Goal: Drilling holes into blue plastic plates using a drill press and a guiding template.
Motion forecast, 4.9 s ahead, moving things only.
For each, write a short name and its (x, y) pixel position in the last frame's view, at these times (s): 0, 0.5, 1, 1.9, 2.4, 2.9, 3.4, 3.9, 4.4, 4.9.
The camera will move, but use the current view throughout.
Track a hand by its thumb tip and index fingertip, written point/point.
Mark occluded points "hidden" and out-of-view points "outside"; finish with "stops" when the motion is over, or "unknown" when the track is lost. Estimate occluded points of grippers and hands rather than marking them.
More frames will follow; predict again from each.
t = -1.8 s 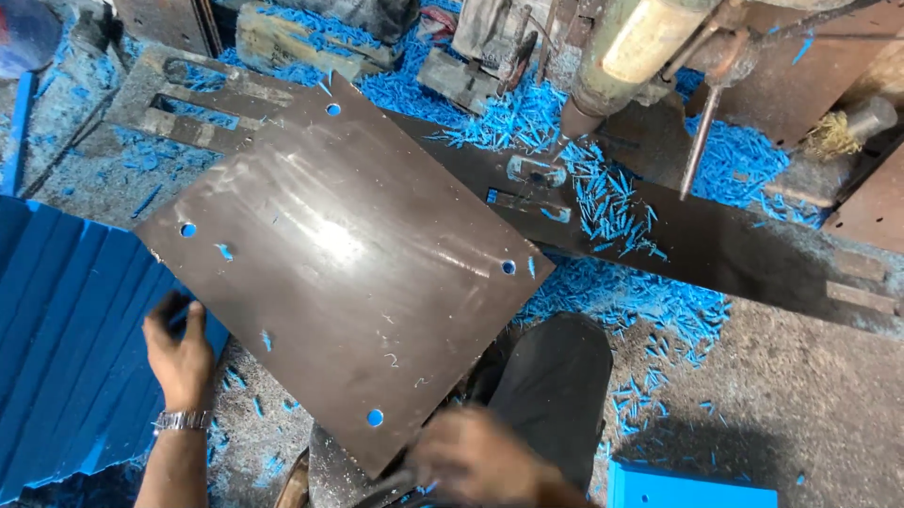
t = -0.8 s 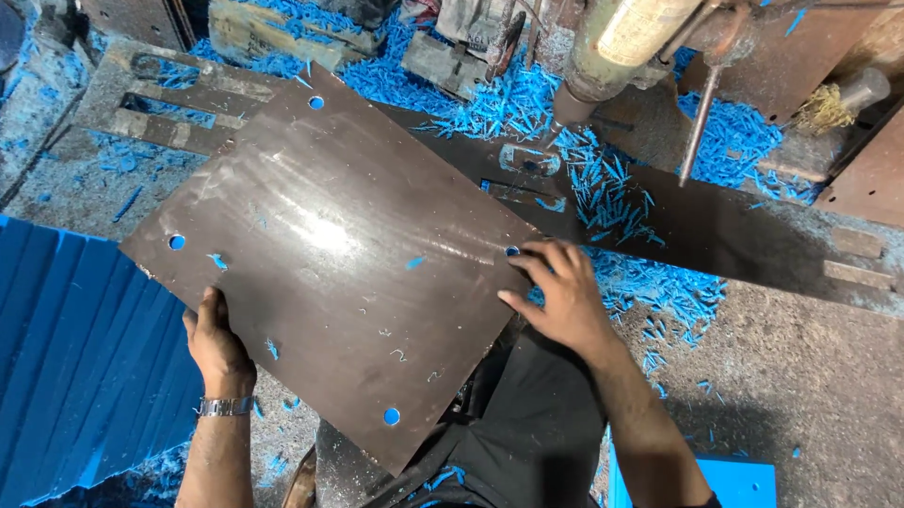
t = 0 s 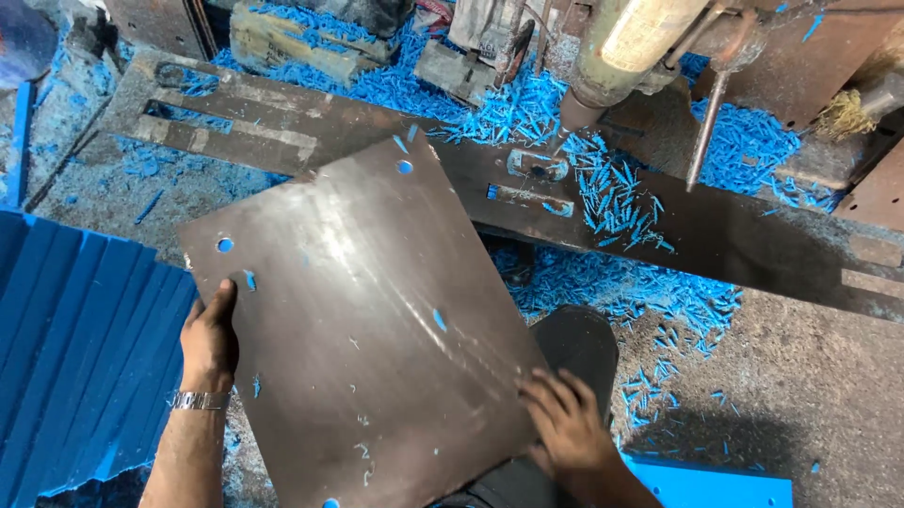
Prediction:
brown metal template with blue plastic plate underneath: (364, 327) (453, 332) (465, 314) (469, 304) (475, 308) (471, 314) stops
drill press feed lever with black knob: (709, 124) (709, 124) (709, 124) (709, 124) (709, 124) (709, 124) (838, 17) (889, 48) (847, 93) (797, 136)
left hand: (224, 289)/(226, 287) (329, 237)/(313, 243) (345, 220)/(331, 222) (350, 208)/(334, 215) (353, 213)/(322, 204) (538, 193)/(508, 124) (540, 197)/(508, 129) stops
right hand: (527, 451)/(528, 400) (578, 461)/(573, 441) (574, 467)/(592, 417) (564, 459)/(590, 410) (598, 434)/(620, 418) outside outside outside outside (849, 199)/(892, 198)

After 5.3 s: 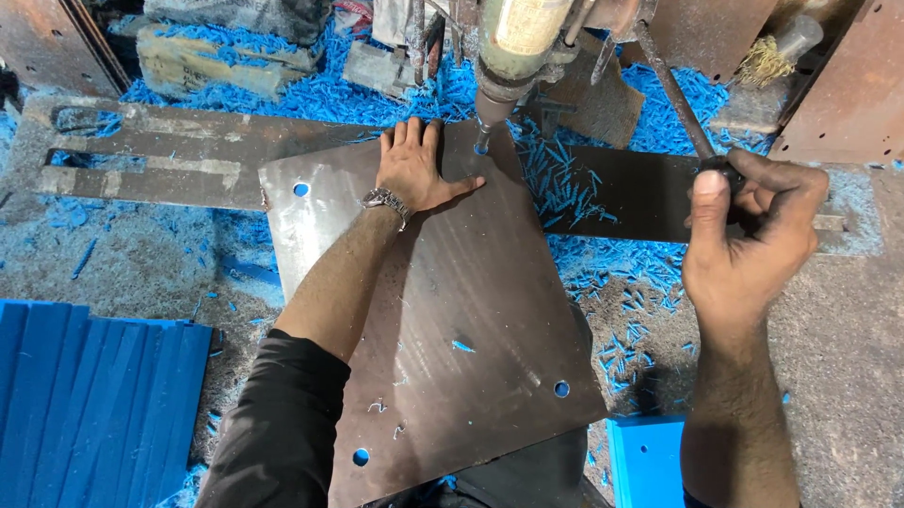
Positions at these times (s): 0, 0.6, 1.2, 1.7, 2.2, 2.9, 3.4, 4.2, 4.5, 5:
drill press feed lever with black knob: (678, 102) (670, 112) (652, 118) (651, 120) (651, 120) (640, 122) (640, 121) (630, 124) (628, 123) (622, 124)
right hand: (710, 173)/(749, 168) (690, 194)/(723, 190) (658, 207)/(688, 201) (655, 210)/(683, 205) (650, 210)/(676, 203) (646, 206)/(662, 211) (641, 204)/(655, 208) (626, 206)/(644, 207) (622, 205)/(644, 203) (611, 204)/(635, 202)

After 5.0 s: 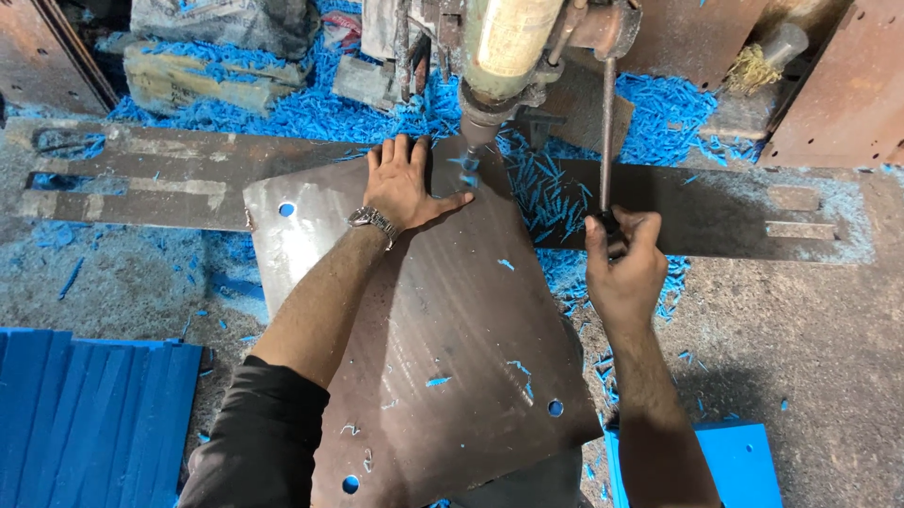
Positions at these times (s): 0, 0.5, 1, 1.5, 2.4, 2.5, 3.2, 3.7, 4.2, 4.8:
drill press feed lever with black knob: (607, 137) (604, 134) (599, 132) (596, 128) (585, 123) (582, 125) (574, 116) (577, 117) (585, 107) (588, 96)
right hand: (597, 219)/(621, 217) (587, 213)/(614, 208) (578, 206)/(606, 207) (567, 198)/(595, 193) (557, 182)/(579, 178) (557, 182)/(578, 176) (555, 168)/(570, 161) (551, 159)/(569, 156) (552, 148)/(571, 144) (552, 127)/(580, 113)

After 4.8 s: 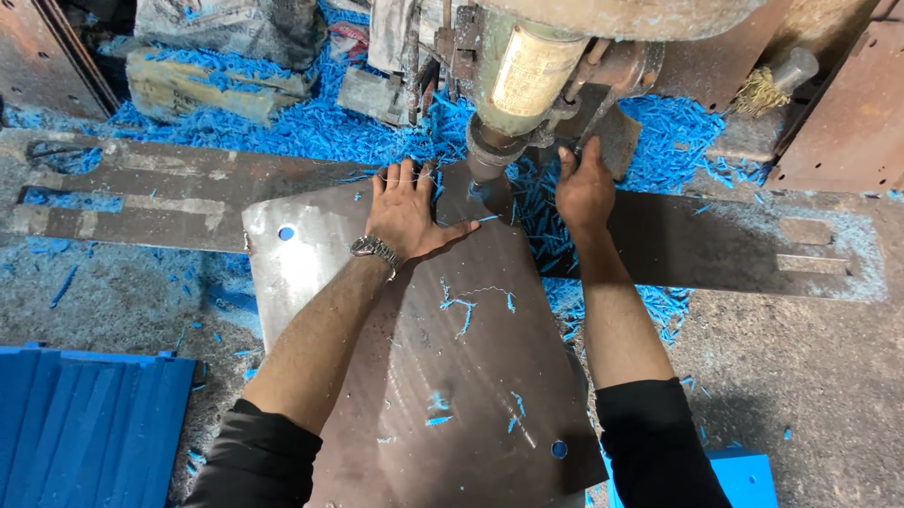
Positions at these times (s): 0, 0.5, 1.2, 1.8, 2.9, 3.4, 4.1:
brown metal template with blue plastic plate underneath: (420, 357) (421, 351) (420, 354) (422, 353) (424, 350) (418, 358) (366, 349)
drill press feed lever with black knob: (596, 121) (596, 106) (600, 94) (603, 83) (702, 33) (608, 158) (608, 158)
left hand: (470, 230)/(427, 167) (471, 234)/(431, 167) (478, 226)/(428, 165) (476, 226)/(429, 162) (477, 225)/(428, 161) (542, 338)/(531, 294) outside/(339, 466)
right hand: (560, 153)/(588, 139) (562, 137)/(593, 121) (575, 127)/(604, 96) (568, 99)/(582, 106) (874, 3)/outside (640, 360)/(627, 358) outside/(515, 484)

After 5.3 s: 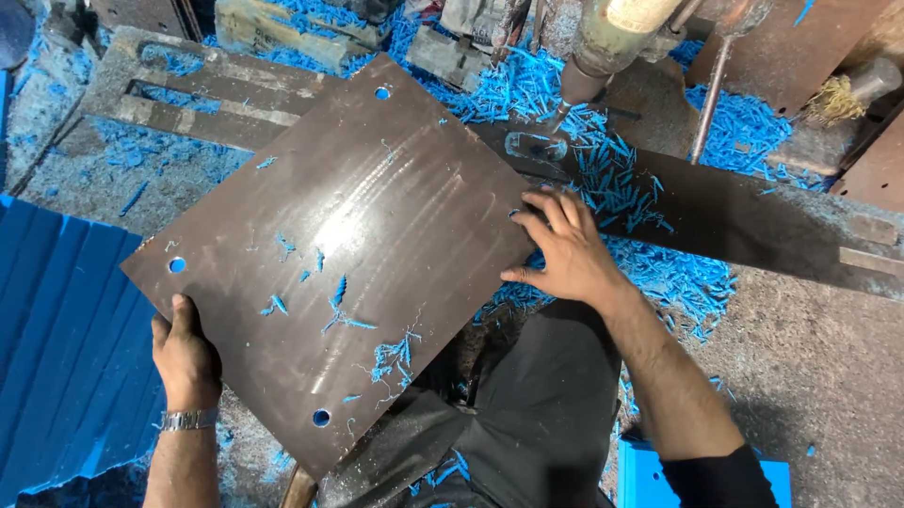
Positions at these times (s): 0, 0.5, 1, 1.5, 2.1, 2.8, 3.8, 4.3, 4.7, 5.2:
brown metal template with blue plastic plate underneath: (343, 258) (346, 268) (413, 323) (431, 284) (386, 324) (384, 322) (387, 320) (386, 321) (403, 317) (424, 289)
left hand: (177, 304)/(181, 302) (180, 280)/(171, 291) (239, 284)/(242, 282) (273, 241)/(273, 241) (219, 307)/(221, 305) (210, 304)/(213, 297) (211, 303)/(214, 296) (211, 303)/(212, 295) (225, 294)/(231, 289) (263, 243)/(260, 240)
right hand: (504, 279)/(516, 219) (525, 300)/(520, 249) (571, 440)/(575, 390) (599, 374)/(598, 322) (574, 415)/(561, 376) (530, 163)/(532, 146) (596, 135)/(614, 116) (570, 173)/(584, 170) (568, 434)/(575, 383) (589, 374)/(593, 330)

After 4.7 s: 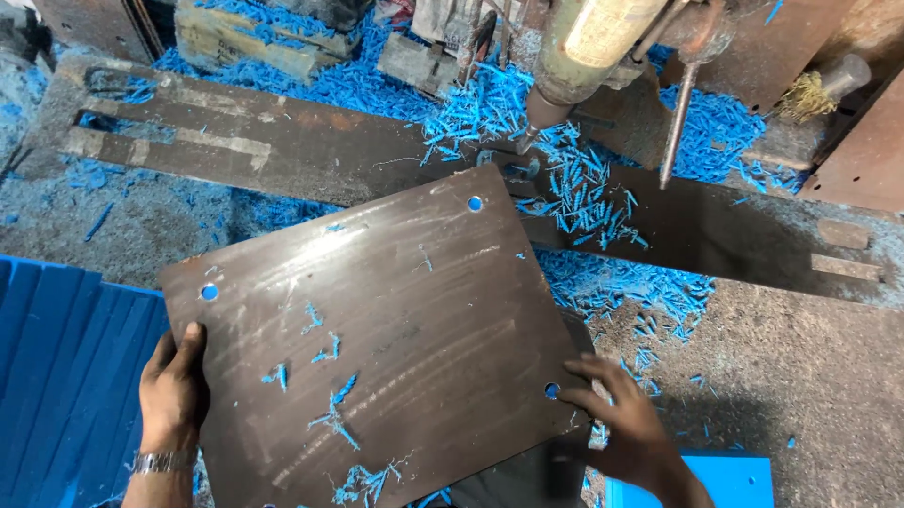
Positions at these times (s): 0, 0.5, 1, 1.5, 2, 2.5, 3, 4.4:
brown metal template with blue plastic plate underneath: (381, 341) (401, 311) (417, 290) (440, 279) (445, 262) (445, 262) (450, 270) (460, 271)
left hand: (190, 334)/(197, 326) (227, 276)/(225, 271) (257, 243)/(243, 245) (261, 246)/(243, 251) (270, 218)/(242, 228) (268, 227)/(244, 234) (298, 411)/(284, 400) (319, 486)/(322, 446)
right hand: (556, 446)/(560, 395) (573, 383)/(573, 339) (574, 365)/(580, 319) (586, 372)/(594, 323) (589, 361)/(596, 312) (600, 364)/(595, 316) (611, 368)/(641, 316) (644, 369)/(662, 329)

